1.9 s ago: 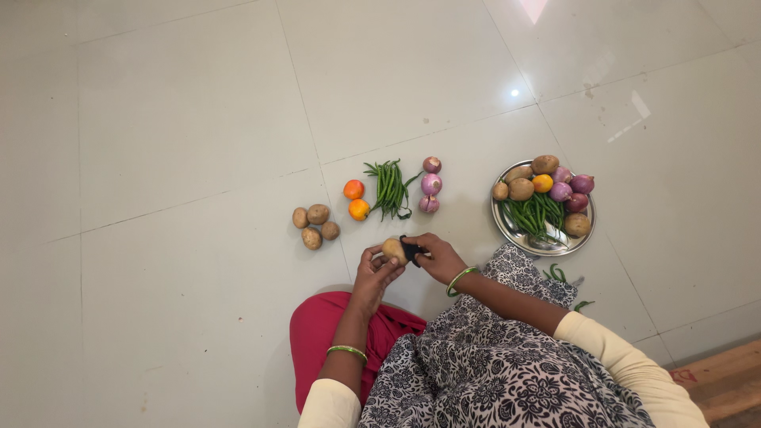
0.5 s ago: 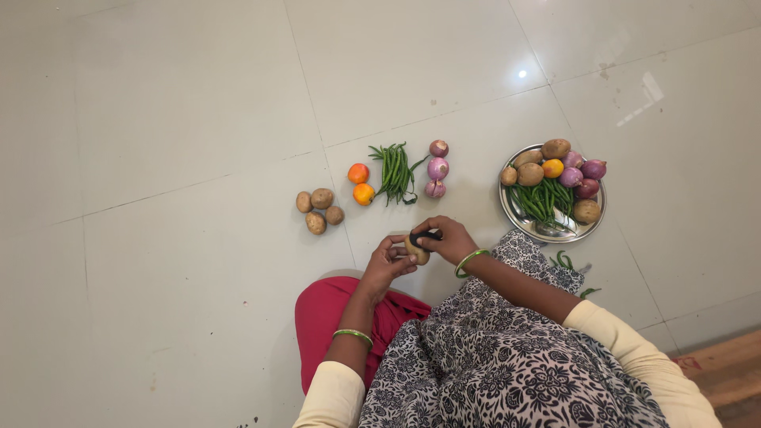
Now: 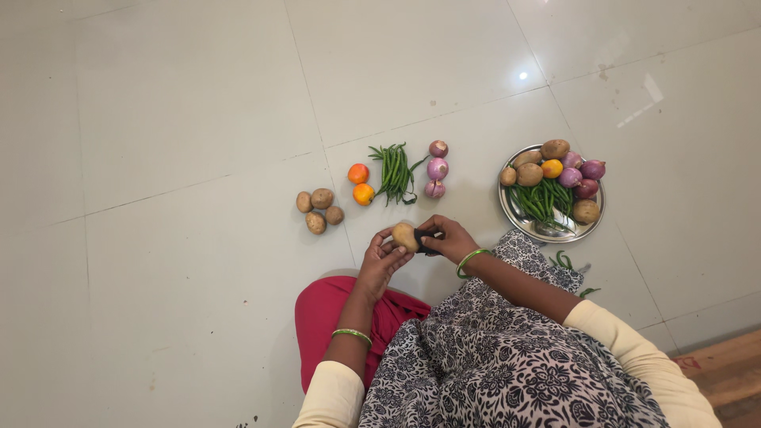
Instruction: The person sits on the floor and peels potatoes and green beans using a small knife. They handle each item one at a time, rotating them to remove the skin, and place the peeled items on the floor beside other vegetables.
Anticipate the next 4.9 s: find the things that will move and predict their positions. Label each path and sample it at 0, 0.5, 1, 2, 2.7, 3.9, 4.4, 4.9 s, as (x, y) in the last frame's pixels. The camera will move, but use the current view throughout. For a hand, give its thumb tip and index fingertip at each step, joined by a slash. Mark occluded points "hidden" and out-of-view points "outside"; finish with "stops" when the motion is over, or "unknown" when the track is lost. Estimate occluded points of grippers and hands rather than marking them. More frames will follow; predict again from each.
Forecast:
brown potato: (404, 237) (415, 250) (398, 237) (401, 236) (415, 247) (404, 237) (408, 246) (404, 239)

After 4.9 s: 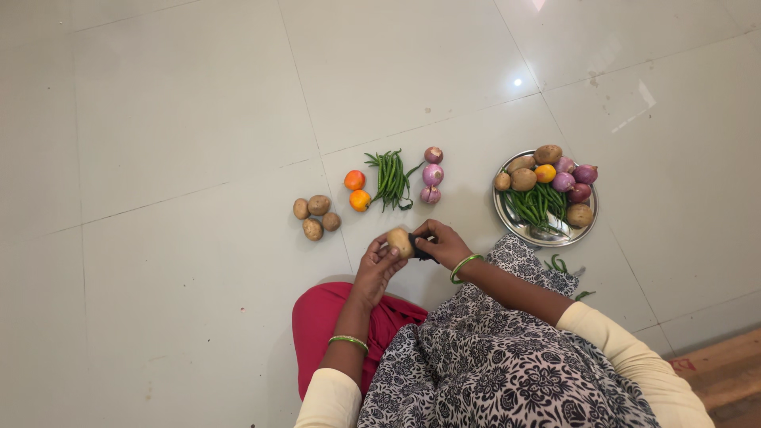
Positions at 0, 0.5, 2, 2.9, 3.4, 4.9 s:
brown potato: (400, 243) (415, 260) (402, 243) (402, 246) (408, 251) (403, 245)
left hand: (396, 249)/(393, 235) (413, 266)/(411, 248) (399, 253)/(393, 236) (400, 253)/(394, 236) (406, 257)/(400, 240) (399, 252)/(393, 238)

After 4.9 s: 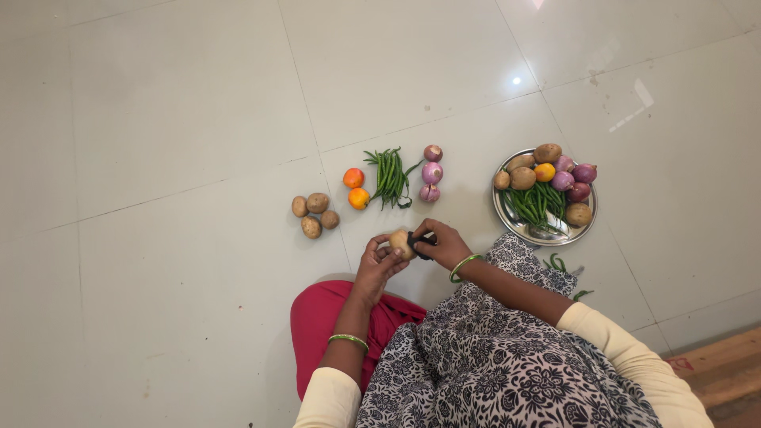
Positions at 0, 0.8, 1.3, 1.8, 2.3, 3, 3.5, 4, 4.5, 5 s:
brown potato: (402, 244) (401, 245) (401, 247) (408, 249) (404, 250) (399, 244) (409, 255) (396, 242) (412, 258) (398, 243)
left hand: (398, 251)/(392, 237) (398, 250)/(393, 239) (400, 249)/(397, 243) (402, 255)/(397, 236) (407, 258)/(400, 241) (398, 251)/(394, 233) (407, 259)/(405, 240) (391, 246)/(389, 236) (412, 264)/(410, 244) (396, 251)/(390, 234)

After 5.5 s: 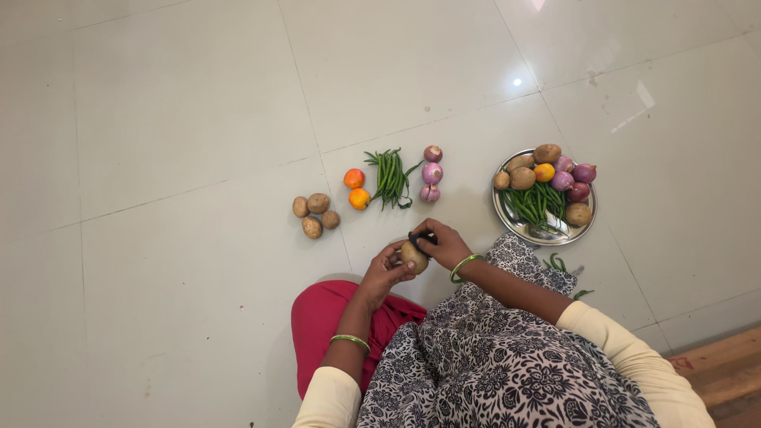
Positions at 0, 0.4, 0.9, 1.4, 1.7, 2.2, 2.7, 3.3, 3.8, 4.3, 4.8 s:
brown potato: (413, 256) (403, 245) (410, 251) (402, 248) (410, 253) (394, 246) (407, 257) (401, 249) (403, 249) (403, 253) (400, 245)
left hand: (412, 263)/(409, 242) (400, 253)/(393, 235) (407, 259)/(402, 241) (401, 255)/(393, 239) (407, 261)/(403, 242) (394, 252)/(387, 243) (403, 262)/(400, 246) (401, 258)/(395, 242) (400, 258)/(393, 237) (404, 260)/(401, 242) (397, 254)/(391, 237)

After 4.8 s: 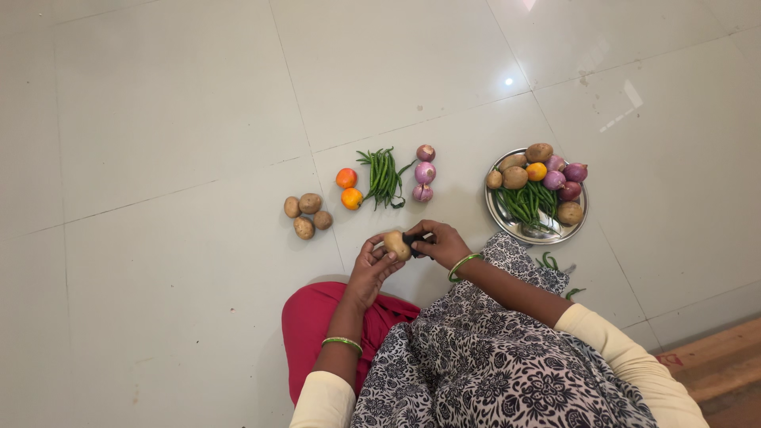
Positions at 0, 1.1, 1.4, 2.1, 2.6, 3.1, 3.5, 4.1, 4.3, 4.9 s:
left hand: (393, 253)/(387, 236) (388, 247)/(383, 234) (401, 260)/(397, 241) (388, 249)/(383, 235) (402, 259)/(402, 238) (392, 250)/(384, 234) (406, 262)/(402, 239) (390, 250)/(383, 237) (402, 258)/(398, 240) (393, 251)/(387, 239)

